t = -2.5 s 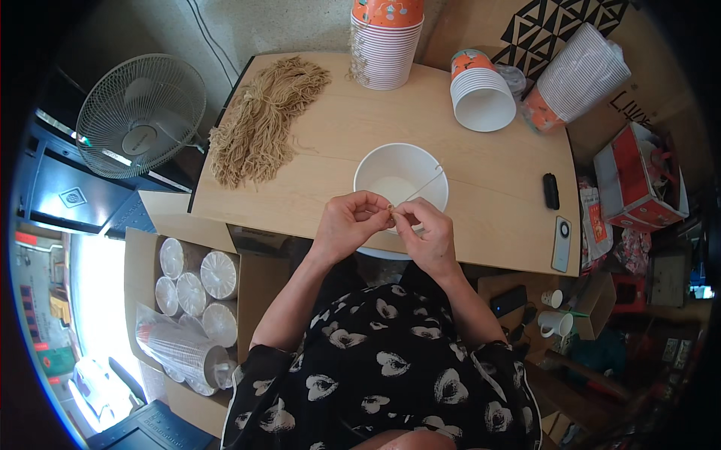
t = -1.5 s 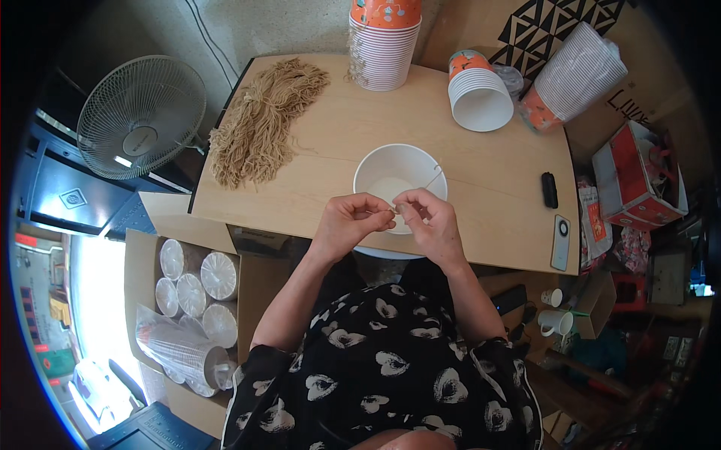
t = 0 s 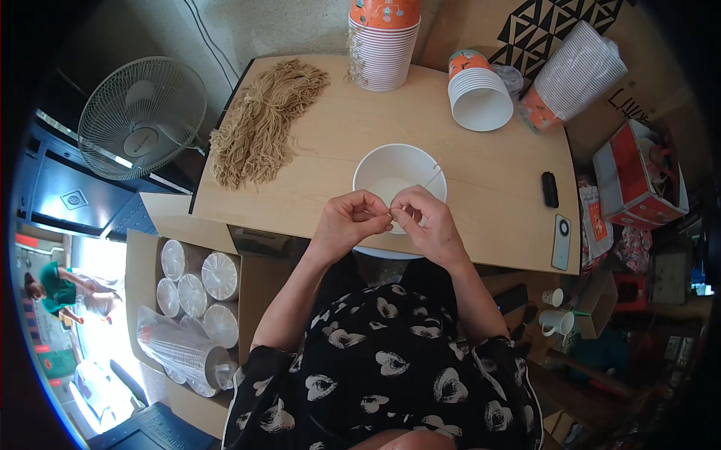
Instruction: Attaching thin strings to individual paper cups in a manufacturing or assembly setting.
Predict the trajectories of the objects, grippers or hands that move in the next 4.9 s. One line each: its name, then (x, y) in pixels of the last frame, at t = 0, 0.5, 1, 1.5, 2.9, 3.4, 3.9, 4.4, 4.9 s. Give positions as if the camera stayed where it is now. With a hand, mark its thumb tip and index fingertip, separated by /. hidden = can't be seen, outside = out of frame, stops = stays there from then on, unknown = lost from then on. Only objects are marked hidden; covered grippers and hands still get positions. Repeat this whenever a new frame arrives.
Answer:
orange printed paper cup: (399, 180) (405, 186) (405, 189) (401, 189) (407, 199) (485, 37) outside outside outside
thin tan string: (424, 186) (425, 190) (425, 191) (424, 190) (451, 207) hidden hidden hidden hidden
left hand: (387, 220)/(384, 214) (382, 214)/(382, 201) (380, 220)/(382, 191) (388, 217)/(392, 197) (372, 245)/(391, 236) (415, 16)/(423, 5) outside outside outside
right hand: (397, 213)/(396, 207) (399, 211)/(399, 211) (405, 209)/(405, 210) (406, 210)/(406, 208) (487, 198)/(481, 195) (504, 221)/(502, 221) (494, 227)/(491, 229) stops

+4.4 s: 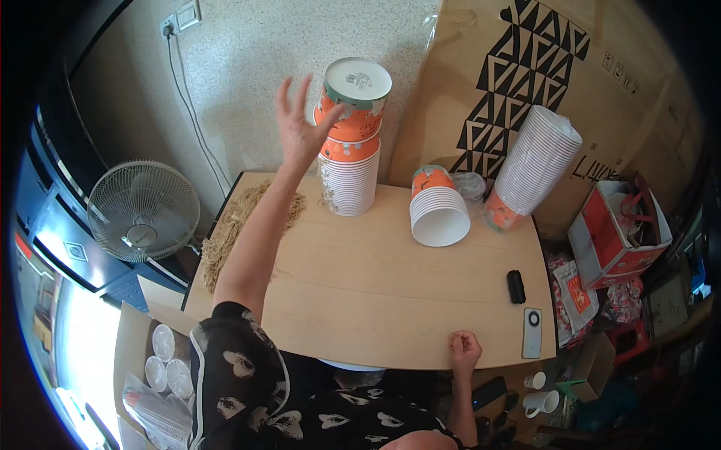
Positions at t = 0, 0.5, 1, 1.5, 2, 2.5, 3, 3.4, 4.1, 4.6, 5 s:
orange printed paper cup: (353, 101) (349, 123) stops
orange printed paper cup: (440, 226) (440, 226) (440, 226) (442, 226) (446, 231) (447, 240) (402, 295) (361, 300) stops
thin tan string: hidden hidden hidden hidden hidden hidden hidden hidden hidden (295, 328) (320, 341)
left hand: (342, 113)/(313, 82) (350, 107)/(348, 103) (430, 214)/(431, 201) (431, 211)/(436, 205) (441, 222)/(442, 217) (442, 231)/(446, 216) (373, 269)/(372, 265) (288, 278)/(292, 276) (250, 281)/(249, 282) (348, 394)/(349, 389) (348, 389)/(346, 384)
right hand: (456, 334)/(455, 334) (455, 335)/(454, 336) (454, 336)/(453, 336) (452, 337)/(451, 337) (453, 336)/(451, 335) (456, 334)/(456, 334) (457, 331)/(456, 331) (436, 334)/(435, 333) (387, 339)/(385, 333) (332, 371)/(324, 363) (351, 382)/(352, 377)

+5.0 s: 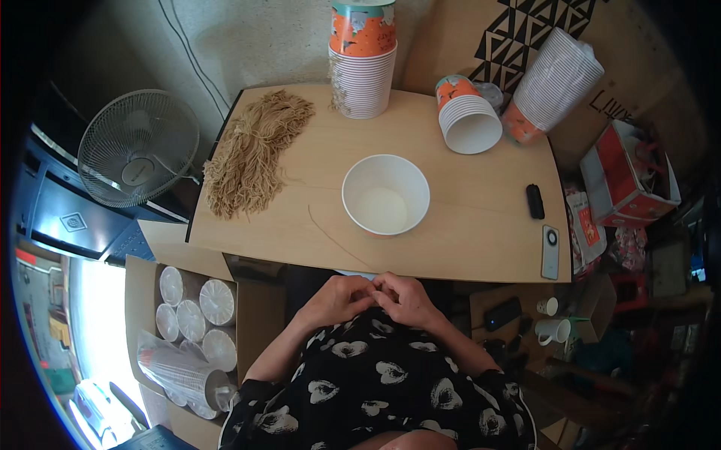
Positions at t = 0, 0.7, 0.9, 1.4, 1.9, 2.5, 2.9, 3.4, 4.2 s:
orange printed paper cup: (385, 195) (386, 193) (387, 198) (409, 225) (401, 217) (402, 216) (398, 220) (374, 201) (366, 200)
thin tan string: (341, 247) (452, 269) (440, 261) (409, 252) (393, 245) (392, 239) (392, 231) (387, 228) (400, 236)
left hand: (374, 301)/(371, 296) (416, 232)/(415, 211) (400, 225)/(398, 215) (388, 231)/(394, 210) (381, 230)/(384, 210) (379, 206)/(379, 213) (380, 224)/(379, 211) (381, 224)/(381, 206) (393, 236)/(398, 220)
right hand: (376, 294)/(378, 288) (467, 260)/(467, 262) (452, 250)/(452, 251) (428, 236)/(432, 234) (408, 219)/(413, 215) (402, 222)/(406, 220) (407, 223)/(410, 223) (388, 228)/(392, 232) (402, 232)/(402, 231)

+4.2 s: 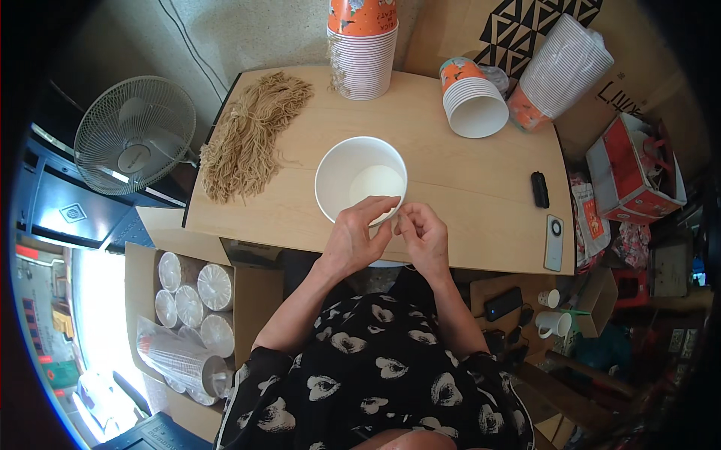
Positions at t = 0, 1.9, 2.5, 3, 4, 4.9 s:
thin tan string: (398, 219) (404, 217) (424, 217) (430, 212) (424, 212) (418, 213)
left hand: (390, 220)/(395, 203) (413, 200)/(424, 206) (421, 198)/(425, 219) (424, 201)/(428, 220) (409, 219)/(413, 212) (408, 219)/(408, 212)
right hand: (399, 216)/(400, 214) (410, 220)/(410, 215) (442, 208)/(441, 208) (443, 211)/(444, 207) (427, 199)/(423, 203) (421, 200)/(422, 205)

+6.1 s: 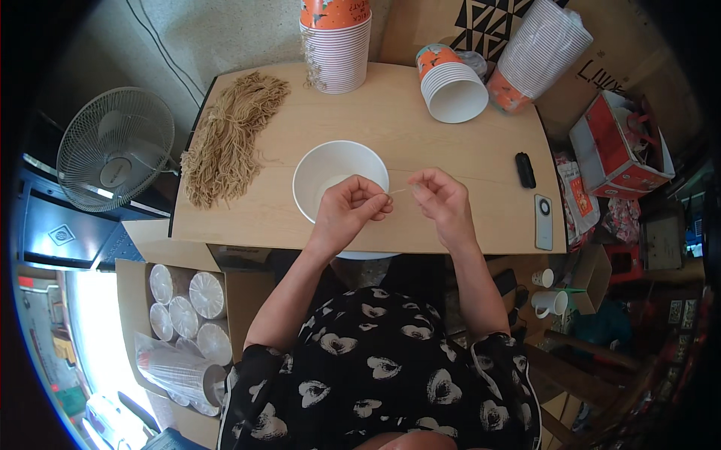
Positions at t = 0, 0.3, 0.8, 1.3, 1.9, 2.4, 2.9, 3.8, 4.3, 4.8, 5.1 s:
thin tan string: (400, 191) (393, 196) (392, 198) (394, 200) (398, 203) (398, 209) (399, 211) (397, 215) (405, 211) stops
left hand: (384, 196)/(384, 195) (384, 196)/(387, 191) (384, 199)/(386, 194) (389, 202)/(389, 197) (391, 208)/(392, 205) (392, 212)/(389, 207) (390, 212)/(386, 209) (390, 214)/(388, 209) stops
right hand: (413, 187)/(409, 186) (396, 207)/(401, 197) (397, 204)/(399, 199) (398, 202)/(400, 202) (415, 182)/(408, 185) (400, 204)/(396, 200) (405, 202)/(401, 205) (399, 215)/(399, 208) (410, 205)/(407, 200) (408, 211)/(402, 200) (406, 212)/(402, 203)

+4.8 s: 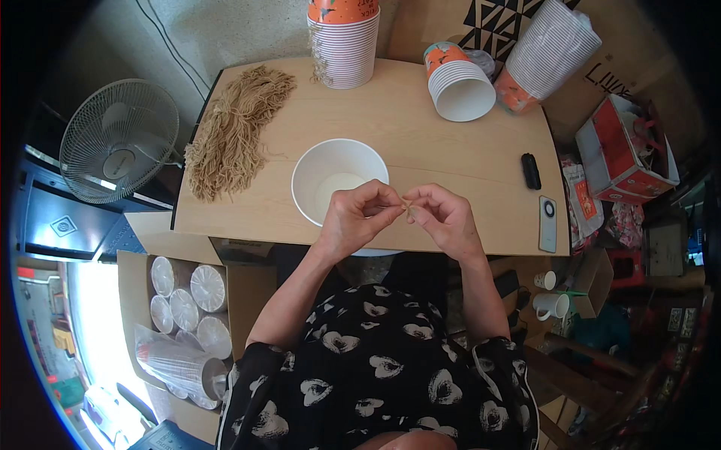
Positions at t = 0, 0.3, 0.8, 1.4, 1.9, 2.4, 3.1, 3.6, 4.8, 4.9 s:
orange printed paper cup: (340, 181) (340, 181) (340, 181) (340, 181) (340, 181) (340, 181) (337, 185) (334, 167) stops
thin tan string: (407, 208) (408, 209) (408, 210) (409, 207) (413, 206) (421, 215) (437, 209) (426, 174) (385, 202) (385, 200)
left hand: (396, 210)/(395, 206) (399, 212)/(397, 209) (398, 211)/(397, 208) (395, 211)/(398, 196) (388, 211)/(400, 186) (407, 217)/(409, 212) (383, 226)/(380, 212) (365, 216)/(368, 195) (370, 262)/(370, 260) (368, 257)/(369, 257)
right hand: (413, 208)/(407, 197) (411, 209)/(407, 200) (411, 205)/(411, 206) (415, 201)/(414, 206) (422, 197)/(420, 203) (426, 218)/(429, 218) (509, 217)/(503, 218) (480, 209)/(474, 193) (379, 260)/(378, 248) (379, 260)/(381, 254)

